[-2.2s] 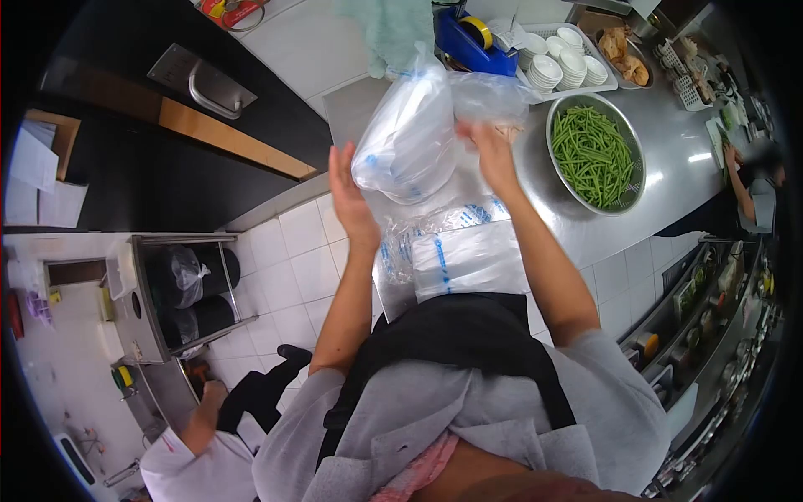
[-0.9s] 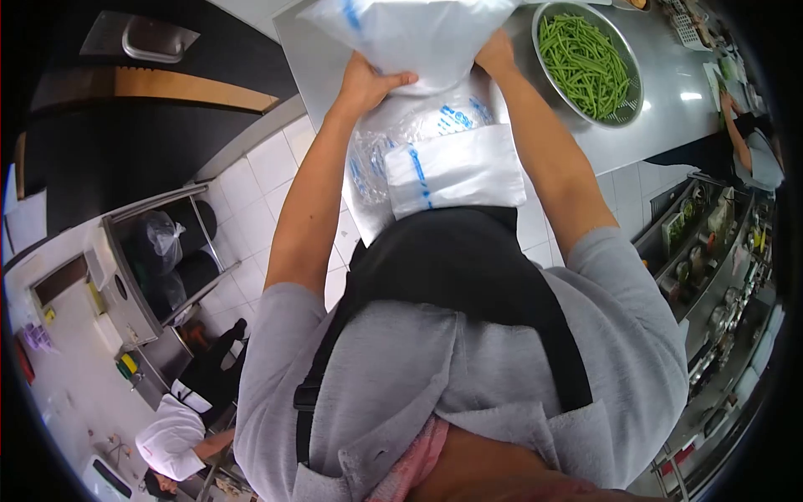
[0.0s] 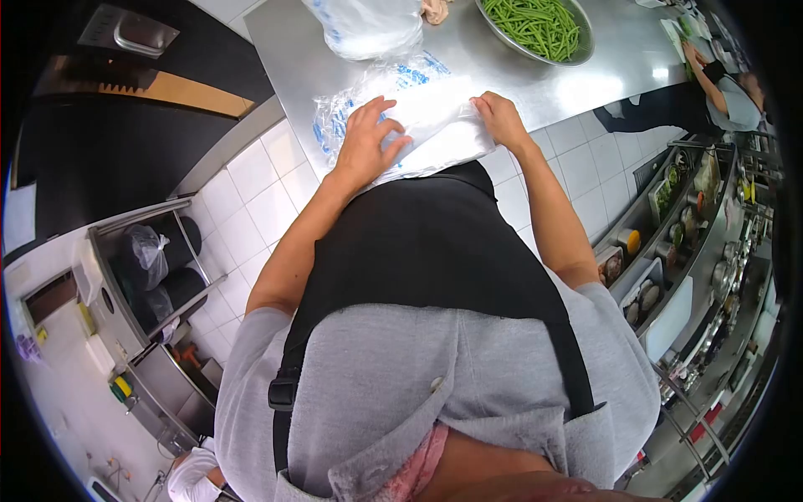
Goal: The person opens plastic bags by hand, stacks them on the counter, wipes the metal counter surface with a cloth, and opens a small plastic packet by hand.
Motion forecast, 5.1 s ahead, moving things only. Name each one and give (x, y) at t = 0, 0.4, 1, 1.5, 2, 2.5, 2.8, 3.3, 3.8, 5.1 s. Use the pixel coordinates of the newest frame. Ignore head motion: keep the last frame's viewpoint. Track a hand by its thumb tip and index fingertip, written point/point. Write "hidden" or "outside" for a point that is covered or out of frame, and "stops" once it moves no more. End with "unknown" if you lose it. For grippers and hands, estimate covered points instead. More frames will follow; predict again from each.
stack of opened clear plastic bags: (370, 25) (370, 25) (370, 25) (370, 25) (370, 25) (370, 25) (370, 25) (370, 25) (370, 25) (306, 15)
clear plastic bag with blue stripe: (429, 128) (430, 126) (436, 119) (435, 104) (435, 102) (442, 47) (430, 14) (406, 29) (372, 26) outside
left hand: (406, 148)/(402, 127) (412, 107)/(406, 104) (412, 119)/(415, 100) (424, 71)/(418, 68) (421, 69)/(414, 68) outside outside outside (259, 10)/(267, 33) (221, 32)/(249, 9)
right hand: (473, 99)/(481, 111) (467, 93)/(467, 93) (465, 94)/(466, 106) (464, 77)/(465, 69) (468, 74)/(466, 53) outside outside outside outside outside

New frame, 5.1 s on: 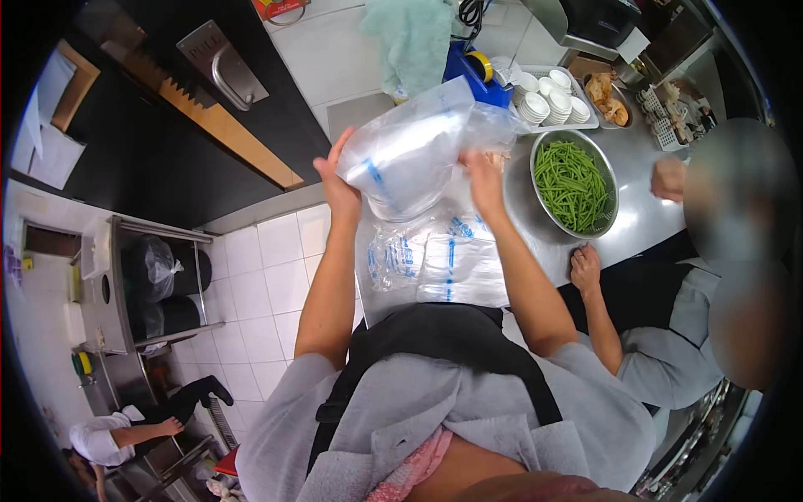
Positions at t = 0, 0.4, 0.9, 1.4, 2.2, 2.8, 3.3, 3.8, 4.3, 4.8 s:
clear plastic bag with blue stripe: hidden hidden hidden (470, 288) (459, 296) (446, 293) (460, 289) (463, 291) (475, 289) (579, 246)
crumpled peach cloth: (497, 159) (497, 159) (483, 168) stops
flat pile of folded plastic bags: (462, 270) (462, 270) (462, 270) (462, 270) (462, 270) (462, 270) (462, 270) (462, 270) (462, 284) (469, 290)
left hand: (328, 151)/(355, 134) (406, 201)/(387, 172) (408, 240)/(383, 213) (441, 313)/(445, 276) (431, 299)/(429, 294) (426, 269)/(422, 265) (432, 264)/(430, 258) (433, 260)/(426, 257) (463, 296)/(476, 270) (462, 289)/(467, 266)
right hand: (469, 152)/(455, 152) (458, 167)/(462, 163) (493, 186)/(502, 174) (484, 284)/(486, 283) (470, 285)/(474, 277) (469, 289)/(477, 279) (495, 280)/(498, 278) (506, 278)/(505, 281) (506, 250)/(503, 250) (668, 206)/(665, 201)

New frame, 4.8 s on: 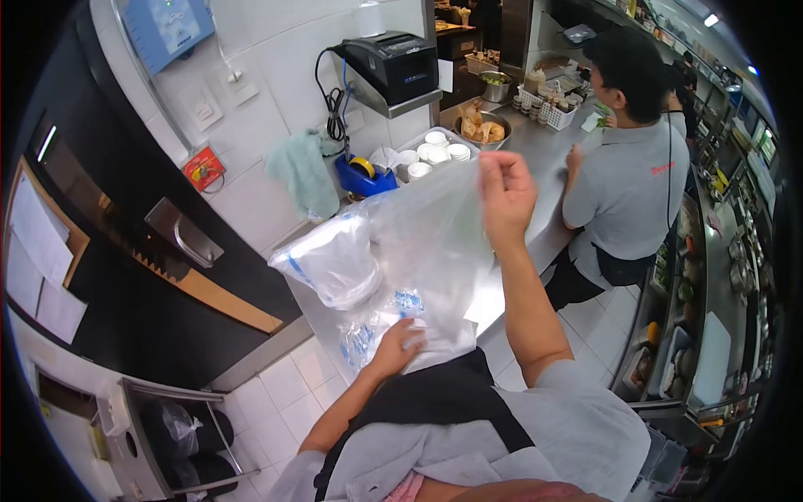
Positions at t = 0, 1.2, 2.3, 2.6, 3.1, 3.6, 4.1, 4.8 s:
stack of opened clear plastic bags: (335, 261) (335, 261) (335, 261) (335, 261) (287, 251) (301, 247) stops
clear plastic bag with blue stripe: (433, 245) (429, 295) (338, 258) (328, 250) (297, 253) hidden hidden hidden
flat pile of folded plastic bags: (433, 341) (417, 337) stops
left hand: (416, 339)/(413, 320) (382, 288)/(385, 281) (299, 270)/(302, 273) (276, 281)/(288, 274) (245, 291)/(266, 265) (330, 288)/(310, 278) (354, 291)/(331, 283) (391, 346)/(386, 339)
right hand: (483, 168)/(480, 167) (457, 248)/(452, 255) (366, 237)/(362, 239) (355, 214)/(350, 219) (349, 233)/(345, 243) (376, 252)/(382, 249) (414, 242)/(413, 232) (438, 329)/(439, 317)

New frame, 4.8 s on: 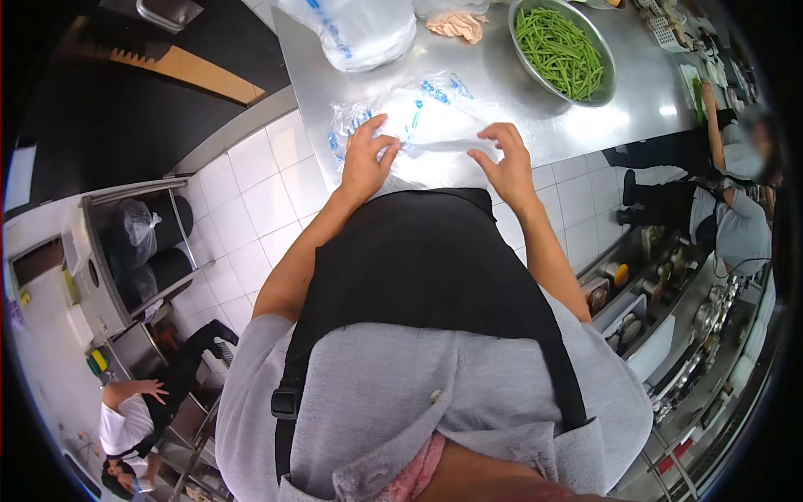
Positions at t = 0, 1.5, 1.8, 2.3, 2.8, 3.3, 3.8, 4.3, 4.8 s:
stack of opened clear plastic bags: (361, 31) (361, 31) (361, 31) (361, 31) (361, 31) (361, 31) (354, 23) (341, 27) (355, 15)
clear plastic bag with blue stripe: (437, 157) (462, 77) (487, 54) (458, 78) (390, 48) (369, 6) (346, 7) (337, 10) hidden
left hand: (400, 150)/(395, 139) outside outside (369, 12)/(356, 50) (266, 9)/(280, 10) (312, 46)/(316, 47) (290, 20)/(307, 22) (361, 42)/(322, 29) (372, 47)/(348, 27)
right hand: (473, 154)/(480, 139) (538, 28)/(541, 16) outside outside/(522, 12) outside (410, 3)/(409, 9) (398, 29)/(396, 41) outside/(365, 1) (455, 22)/(461, 24)

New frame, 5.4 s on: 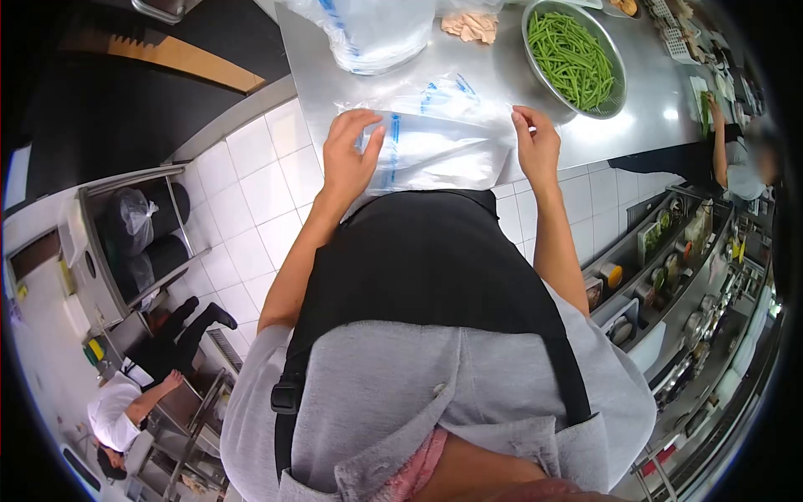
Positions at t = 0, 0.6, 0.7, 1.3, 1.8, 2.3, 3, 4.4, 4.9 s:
clear plastic bag with blue stripe: (439, 151) (439, 157) (436, 160) (446, 167) (446, 162) (460, 133) (472, 100) (497, 156) (511, 151)
left hand: (382, 128)/(378, 116) (366, 116)/(365, 112) (360, 129)/(359, 124) (413, 194)/(413, 175) (410, 148)/(406, 141) (420, 71)/(409, 66) (352, 127)/(320, 101) (463, 83)/(472, 67) (445, 126)/(440, 103)
right hand: (514, 115)/(515, 109) (526, 141)/(527, 136) (513, 162)/(516, 157) (484, 184)/(487, 180) (497, 152)/(498, 151) (539, 94)/(541, 89) (539, 56)/(534, 46) (586, 99)/(582, 79) (613, 78)/(594, 89)

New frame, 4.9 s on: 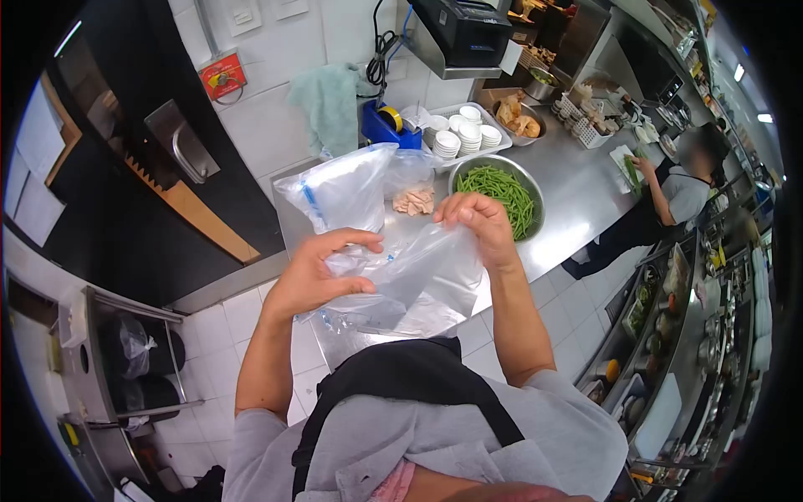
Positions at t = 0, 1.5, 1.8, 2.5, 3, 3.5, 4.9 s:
stack of opened clear plastic bags: (341, 191) (341, 191) (343, 197) (308, 210) (321, 210) (349, 197) (342, 199)
clear plastic bag with blue stripe: (414, 276) (340, 190) (343, 187) (309, 206) hidden hidden hidden
clear plastic bag with blue stripe: hidden hidden hidden (392, 298) (392, 298) (392, 298) (380, 270)
crumpled peach cloth: (414, 201) (414, 201) (414, 201) (414, 201) (414, 201) (412, 199) (399, 210)
left hand: (376, 270)/(373, 258) (298, 216)/(296, 216) (308, 216)/(306, 214) (319, 246)/(294, 224) (328, 259)/(311, 223) (342, 248)/(322, 224) (336, 262)/(332, 243)
right hand: (463, 213)/(459, 224) (378, 179)/(379, 173) (374, 202)/(373, 207) (354, 188)/(345, 197) (348, 243)/(345, 210) (417, 204)/(423, 192) (407, 236)/(410, 228)

